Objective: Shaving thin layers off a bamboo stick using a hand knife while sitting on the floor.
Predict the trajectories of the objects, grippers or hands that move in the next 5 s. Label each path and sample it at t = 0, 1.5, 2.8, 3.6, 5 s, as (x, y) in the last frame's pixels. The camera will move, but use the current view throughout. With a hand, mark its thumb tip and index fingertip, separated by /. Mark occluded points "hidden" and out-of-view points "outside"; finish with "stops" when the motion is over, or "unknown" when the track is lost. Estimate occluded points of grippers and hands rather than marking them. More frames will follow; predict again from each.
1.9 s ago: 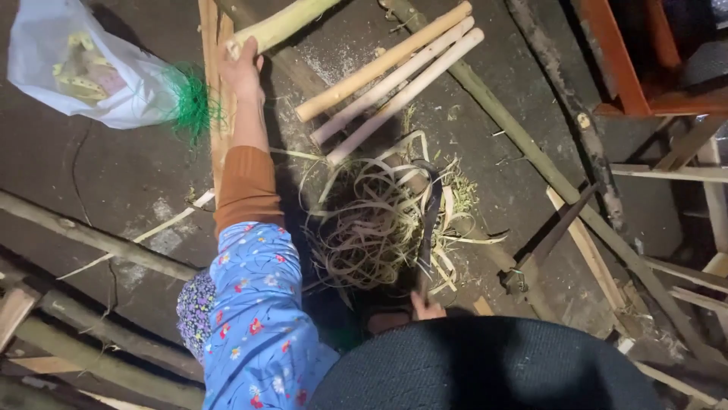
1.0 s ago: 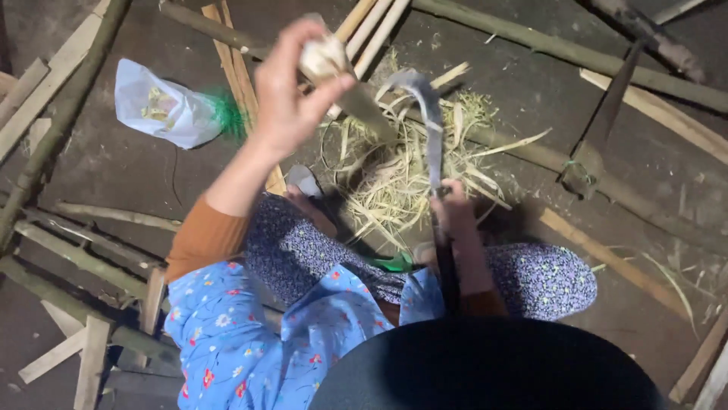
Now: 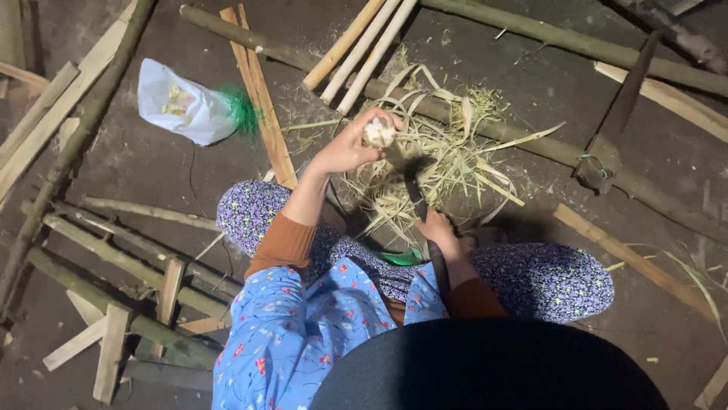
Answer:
thick pale green stick: (381, 139) (409, 146) (427, 134) (436, 127) (438, 120)
dark hooked knife: (422, 212) (402, 240) stops
left hand: (385, 155)/(394, 126) (412, 159)/(420, 117) (418, 146)/(416, 115) (434, 138)/(426, 125) (428, 128)/(427, 122)
right hand: (419, 221)/(427, 213) (429, 148)/(428, 139) (434, 138)/(447, 115) (441, 137)/(453, 111) (445, 125)/(455, 99)

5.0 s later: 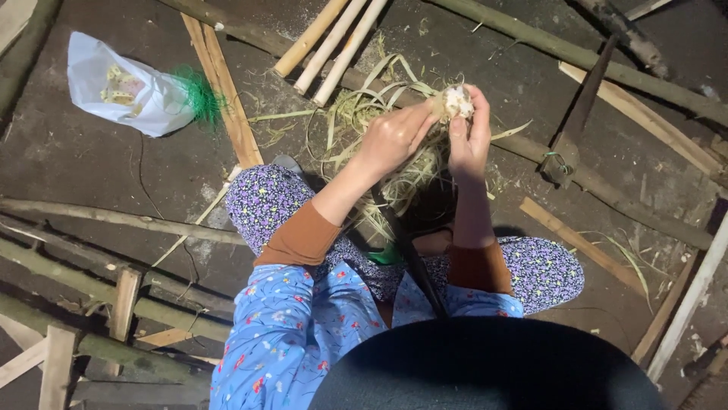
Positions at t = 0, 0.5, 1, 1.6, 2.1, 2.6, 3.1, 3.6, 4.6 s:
thick pale green stick: (444, 108) (436, 120) (420, 112) (422, 126) (423, 127) (420, 127) (418, 126) (356, 85) (423, 151)
left hand: (430, 115)/(428, 109) (407, 99)/(384, 113) (430, 131)/(419, 93) (428, 144)/(420, 109) (426, 146)/(419, 112) (427, 143)/(420, 113) (424, 144)/(414, 111) (377, 95)/(359, 68) (427, 169)/(420, 107)
right hand: (455, 114)/(464, 86) (478, 110)/(486, 80) (452, 129)/(456, 122) (443, 135)/(439, 142) (442, 140)/(439, 140) (439, 140)/(435, 141) (433, 136)/(431, 144) (408, 181)/(407, 168) (400, 158)/(411, 144)

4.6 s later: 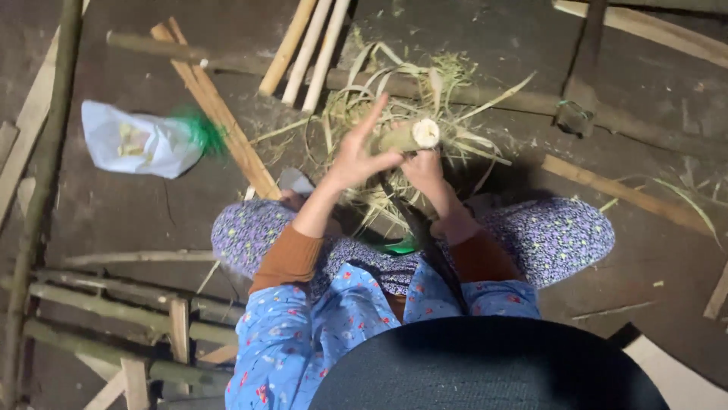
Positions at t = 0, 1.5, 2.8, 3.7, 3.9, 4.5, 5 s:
thick pale green stick: (404, 137) (394, 160) (345, 118) (328, 111) (318, 104) (356, 112) (364, 121)
thin bark strip: hidden hidden (371, 140) (393, 179) (413, 195) hidden hidden
left hand: (407, 155)/(387, 93) (405, 172)/(407, 140) (366, 125)/(345, 99) (349, 106)/(311, 82) (339, 97)/(298, 70) (374, 129)/(356, 85) (374, 143)/(374, 106)
right hand: (386, 147)/(394, 132) (391, 151)/(393, 145) (392, 157)/(388, 162) (426, 230)/(433, 226) (462, 228)/(467, 234) (398, 135)/(399, 126) (373, 123)/(381, 111)

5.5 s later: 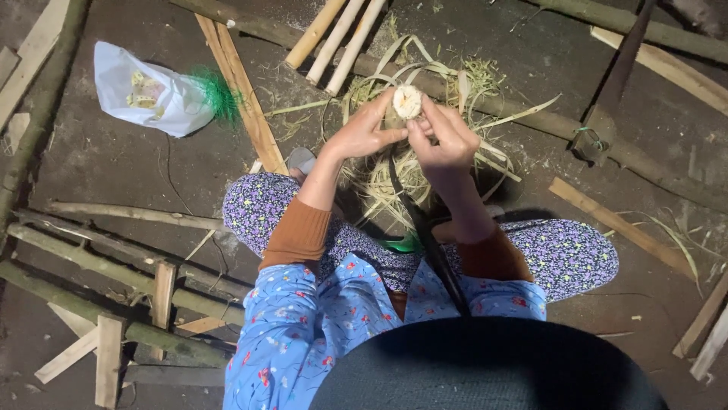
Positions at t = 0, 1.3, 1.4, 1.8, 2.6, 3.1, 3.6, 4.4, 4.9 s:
thick pale green stick: (403, 109) (412, 112) (413, 112) (414, 114) (407, 114) (386, 98) (385, 94) (409, 107) (415, 114)
thin bark strip: hidden hidden hidden (431, 127) (423, 134) (426, 163) (415, 190) hidden hidden
left hand: (406, 134)/(414, 97) (416, 134)/(418, 102) (418, 134)/(418, 100) (417, 138)/(416, 101) (413, 131)/(414, 96) (410, 113)/(386, 70) (405, 111)/(387, 68) (407, 131)/(412, 89) (410, 138)/(420, 113)
right hand: (417, 115)/(422, 97) (433, 120)/(436, 111) (432, 120)/(435, 114) (437, 119)/(436, 130) (432, 140)/(421, 143) (444, 189)/(448, 167) (448, 218)/(443, 224) (428, 131)/(448, 109) (429, 118)/(434, 102)

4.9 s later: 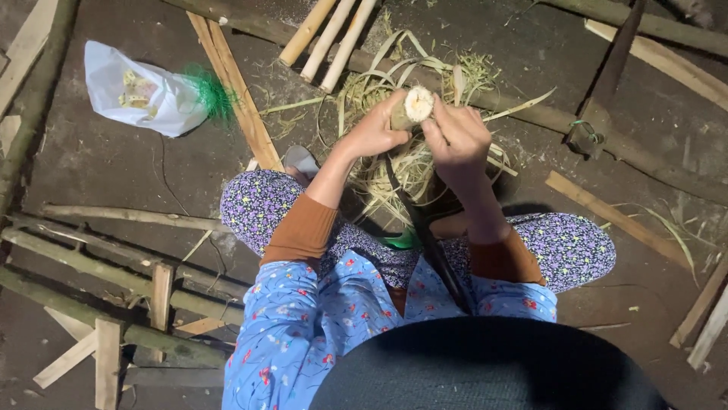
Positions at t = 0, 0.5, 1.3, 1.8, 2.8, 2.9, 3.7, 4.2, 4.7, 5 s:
thick pale green stick: (411, 109) (413, 113) (414, 112) (417, 120) (377, 87) (394, 93) (412, 115) stops
thin bark strip: hidden hidden (430, 131) (432, 141) (523, 231) hidden hidden hidden hidden hidden
left hand: (406, 134)/(416, 109) (411, 134)/(421, 107) (425, 137)/(426, 101) (422, 143)/(426, 106) (398, 100)/(382, 60) (408, 114)/(397, 66) (411, 138)/(418, 109) (419, 138)/(422, 107) stops
right hand: (425, 113)/(430, 97) (443, 115)/(436, 106) (416, 129)/(423, 134) (438, 133)/(436, 144) (586, 200)/(586, 203) (538, 178)/(536, 184) (428, 131)/(430, 109) (425, 128)/(433, 118) (435, 132)/(436, 127) (439, 128)/(437, 130)

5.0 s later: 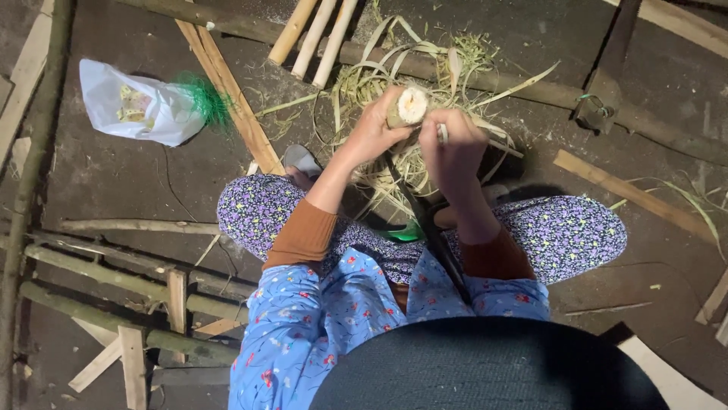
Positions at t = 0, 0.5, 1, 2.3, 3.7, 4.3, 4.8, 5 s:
thick pale green stick: (406, 109) (397, 107) (376, 94) (394, 100) (353, 92) (356, 94) (357, 91) (357, 78)
thin bark strip: (440, 132) (443, 129) (532, 181) hidden hidden hidden hidden hidden
thin bark strip: hidden hidden hidden hidden (419, 134) (454, 147) (562, 67) hidden
left hand: (411, 130)/(412, 97) (404, 126)/(407, 92) (389, 114)/(378, 67) (394, 126)/(407, 94) (387, 99)/(364, 66) (383, 89)/(366, 70) (384, 89)/(369, 66) (392, 84)/(363, 50)
right hand: (431, 117)/(429, 119) (490, 125)/(483, 138) (616, 179)/(616, 192) (415, 109)/(414, 88) (457, 143)/(457, 144) (556, 159)/(557, 163) (715, 182)/(687, 182) (566, 122)/(553, 121)

